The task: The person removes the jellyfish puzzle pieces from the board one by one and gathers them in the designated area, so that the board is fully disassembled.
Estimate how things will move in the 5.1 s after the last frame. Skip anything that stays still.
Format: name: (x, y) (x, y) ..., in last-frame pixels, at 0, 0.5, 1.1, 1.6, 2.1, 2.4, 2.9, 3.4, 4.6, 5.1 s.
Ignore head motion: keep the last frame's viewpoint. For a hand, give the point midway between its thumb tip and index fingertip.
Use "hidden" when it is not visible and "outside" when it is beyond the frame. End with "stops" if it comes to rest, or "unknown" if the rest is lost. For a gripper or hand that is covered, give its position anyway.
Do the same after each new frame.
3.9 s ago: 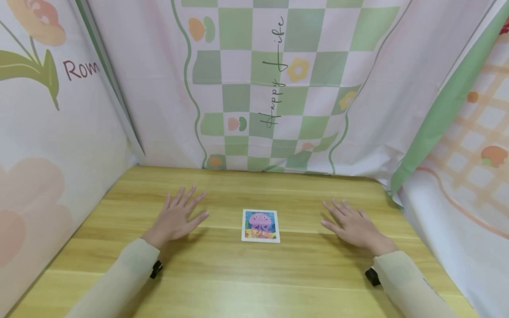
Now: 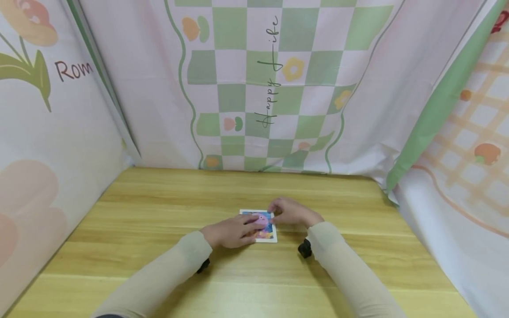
blue and pink corner puzzle piece: (268, 216) (268, 214) (273, 213) (302, 214) (325, 214) (332, 215) stops
right hand: (280, 218) (280, 216) (284, 213) (312, 212) (334, 211) (341, 213) (342, 215) (340, 211) (288, 210) (272, 216)

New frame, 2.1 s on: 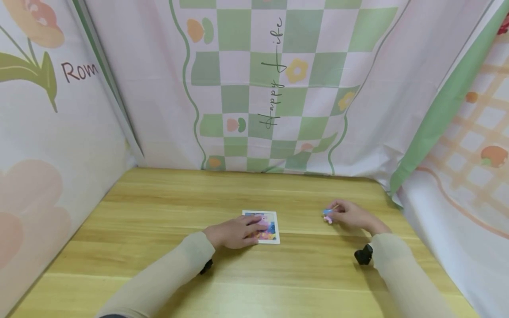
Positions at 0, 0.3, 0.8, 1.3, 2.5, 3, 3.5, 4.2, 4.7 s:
blue and pink corner puzzle piece: (328, 216) (335, 217) stops
right hand: (337, 213) (344, 215) (345, 216) (343, 213) (291, 212) (274, 217) (273, 219) (274, 217) (273, 214)

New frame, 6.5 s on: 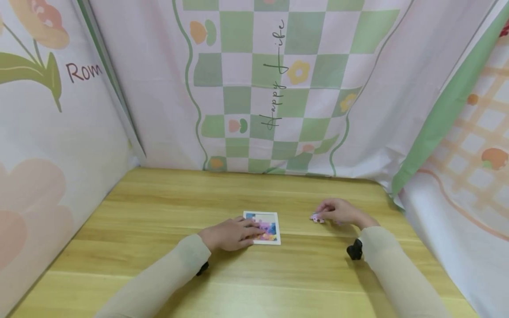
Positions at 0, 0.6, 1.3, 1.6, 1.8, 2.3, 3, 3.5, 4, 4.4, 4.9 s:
right hand: (327, 215) (333, 215) (333, 216) (332, 215) (330, 214) (318, 211) (285, 213) (266, 216) stops

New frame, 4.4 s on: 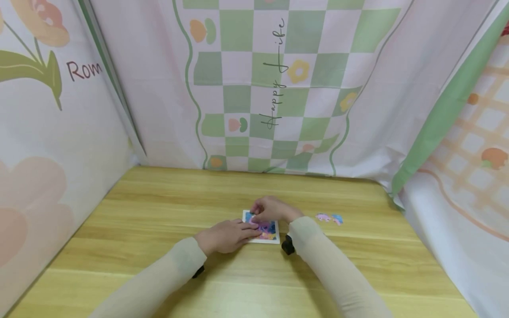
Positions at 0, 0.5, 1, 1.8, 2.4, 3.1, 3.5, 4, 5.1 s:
blue and pink corner puzzle piece: (250, 216) (250, 216) (251, 215) (268, 213) (298, 213) (309, 215) (309, 216) (309, 216) hidden
right hand: (262, 218) (262, 217) (261, 214) (277, 210) (307, 211) (318, 213) (319, 213) (318, 212) (290, 221)

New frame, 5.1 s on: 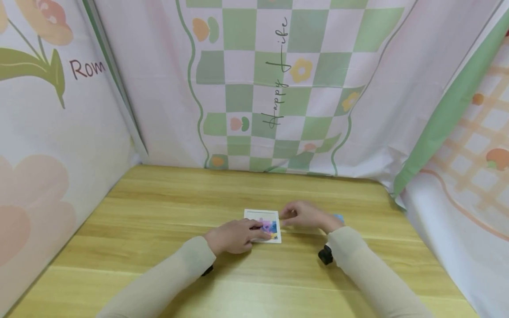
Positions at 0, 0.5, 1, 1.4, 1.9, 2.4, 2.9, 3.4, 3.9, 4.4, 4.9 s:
dark blue and purple edge puzzle piece: (272, 226) (273, 226) (273, 225) (274, 222) (276, 221) (298, 224) (324, 226) (340, 227) (342, 228) stops
right hand: (291, 220) (285, 226) (285, 227) (285, 225) (288, 223) (309, 221) (336, 223) (352, 227) (354, 229) (353, 227) (343, 220)

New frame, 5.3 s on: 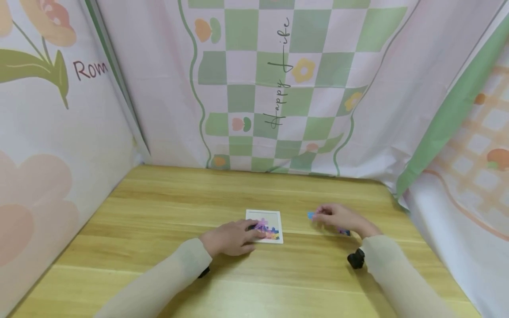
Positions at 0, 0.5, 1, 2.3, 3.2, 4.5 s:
purple jellyfish body puzzle piece: (262, 225) (262, 225) (262, 225) (264, 222) (292, 225) (330, 228)
right hand: (325, 218) (297, 218) (278, 222) (274, 220) (300, 221) (340, 227)

